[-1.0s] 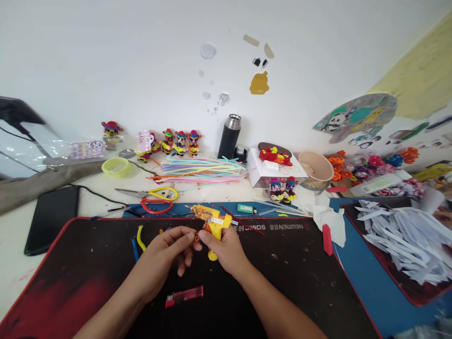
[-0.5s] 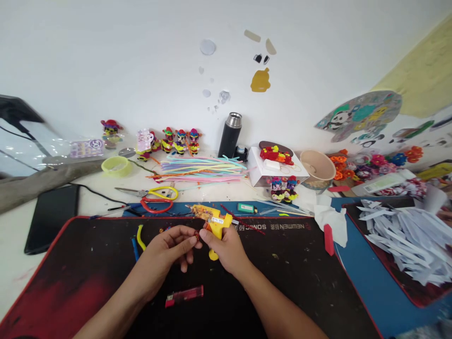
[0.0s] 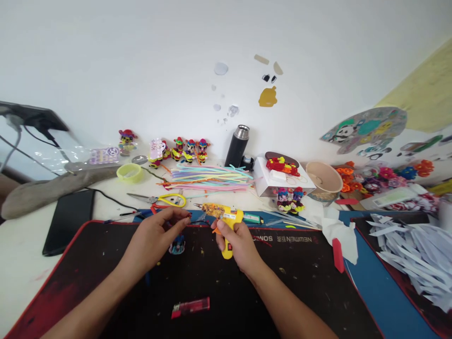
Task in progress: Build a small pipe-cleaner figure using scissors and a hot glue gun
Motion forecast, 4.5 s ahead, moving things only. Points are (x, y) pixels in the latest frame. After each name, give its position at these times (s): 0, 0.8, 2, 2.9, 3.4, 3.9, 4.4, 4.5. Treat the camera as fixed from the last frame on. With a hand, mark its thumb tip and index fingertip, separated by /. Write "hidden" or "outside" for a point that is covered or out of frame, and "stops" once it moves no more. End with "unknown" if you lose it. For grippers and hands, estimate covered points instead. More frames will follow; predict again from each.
yellow hot glue gun: (226, 218) (217, 223) stops
right hand: (218, 219)/(209, 231) (208, 226)/(210, 245) (207, 227)/(211, 248) (206, 228)/(212, 250) (206, 228)/(213, 251) (206, 229)/(214, 254) stops

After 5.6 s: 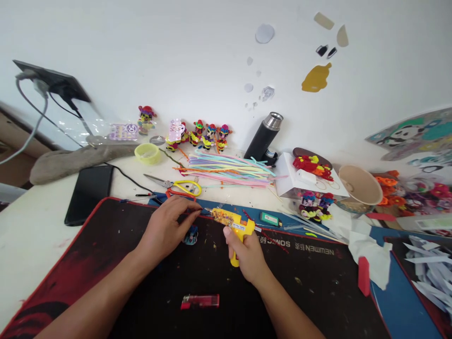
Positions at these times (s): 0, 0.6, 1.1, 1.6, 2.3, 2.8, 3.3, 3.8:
yellow hot glue gun: (234, 222) (234, 224) (236, 227) (229, 226) (218, 247) stops
small red and yellow pipe-cleaner piece: (203, 214) (203, 215) (201, 215) (200, 214) (204, 221) (217, 235) (220, 236) (227, 232)
left hand: (198, 209)/(200, 210) (199, 209)/(200, 210) (196, 209)/(198, 208) (197, 209)/(196, 207) (204, 222)/(198, 216) (222, 242)/(212, 235) (225, 241)/(214, 238) (201, 232)/(196, 219)
right hand: (223, 225)/(228, 249) (222, 228)/(227, 250) (223, 229)/(224, 242) (224, 229)/(231, 226) (229, 232)/(227, 233) (220, 239)/(220, 236) (226, 240)/(223, 239) (231, 235)/(230, 238)

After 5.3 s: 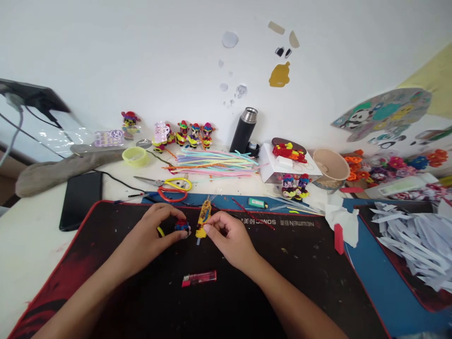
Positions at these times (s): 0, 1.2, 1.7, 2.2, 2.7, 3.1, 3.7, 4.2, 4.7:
blue and red pipe-cleaner figure: (182, 228) (181, 236) (182, 237) (184, 238) (185, 237) (185, 232) (190, 227) (192, 225) (195, 222)
small red and yellow pipe-cleaner piece: (202, 224) (192, 230) (192, 231) (193, 231) (194, 229) (196, 225) (200, 222) (202, 217) (205, 215)
left hand: (187, 229)/(184, 219) (184, 239)/(184, 227) (186, 240)/(184, 229) (188, 241)/(185, 229) (189, 238)/(185, 228) (190, 234)/(186, 223) (196, 228)/(191, 218) (196, 228)/(190, 197) (202, 231)/(200, 222)
right hand: (204, 225)/(207, 228) (194, 232)/(197, 234) (194, 233)/(196, 235) (194, 232)/(197, 235) (194, 229)/(196, 230) (195, 229)/(196, 226) (194, 233)/(197, 232) (197, 229)/(201, 230) (200, 224)/(202, 226)

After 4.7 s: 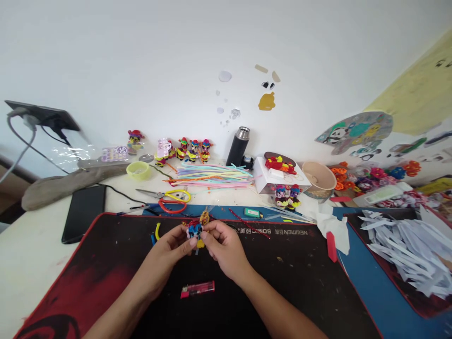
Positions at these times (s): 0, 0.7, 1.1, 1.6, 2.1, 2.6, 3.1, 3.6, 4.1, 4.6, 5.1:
left hand: (201, 238)/(199, 231) (200, 236)/(194, 239) (202, 237)/(195, 240) (205, 238)/(195, 242) (208, 240)/(197, 242) stops
right hand: (200, 231)/(201, 234) (209, 227)/(207, 230) (208, 225)/(209, 232) (207, 225)/(209, 232) (206, 225)/(209, 232) (208, 224)/(210, 232) stops

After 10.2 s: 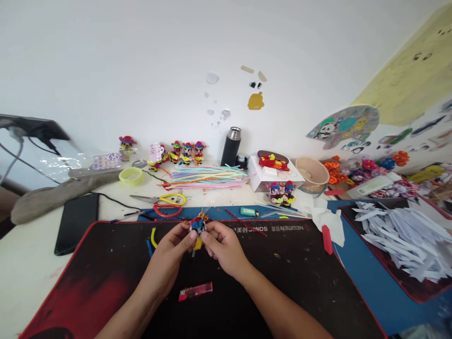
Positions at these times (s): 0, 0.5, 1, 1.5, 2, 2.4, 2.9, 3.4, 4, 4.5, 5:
blue and red pipe-cleaner figure: (198, 225) (193, 225) (193, 229) (191, 231) (190, 232) (189, 233) (189, 233) (191, 231) (190, 233) (188, 236) (187, 237)
small red and yellow pipe-cleaner piece: (206, 219) (202, 217) (201, 220) (200, 222) (199, 223) (198, 223) (197, 223) (199, 221) (199, 222) (196, 225) (195, 226)
left hand: (199, 230)/(196, 232) (194, 229)/(190, 233) (178, 227)/(179, 230) (180, 226)/(178, 236) (178, 228)/(176, 235) (178, 229)/(175, 234) (178, 229)/(175, 236) (179, 229)/(179, 230) (180, 230)/(178, 236) (176, 233)/(176, 239) (174, 236)/(174, 242)
right hand: (198, 233)/(202, 237) (194, 233)/(196, 235) (194, 232)/(198, 239) (192, 233)/(195, 239) (191, 236)/(194, 241) (191, 236)/(193, 241) (190, 237)/(193, 242) (192, 236)/(194, 240) (192, 236)/(194, 242) (189, 240)/(189, 243) (187, 242)/(189, 245)

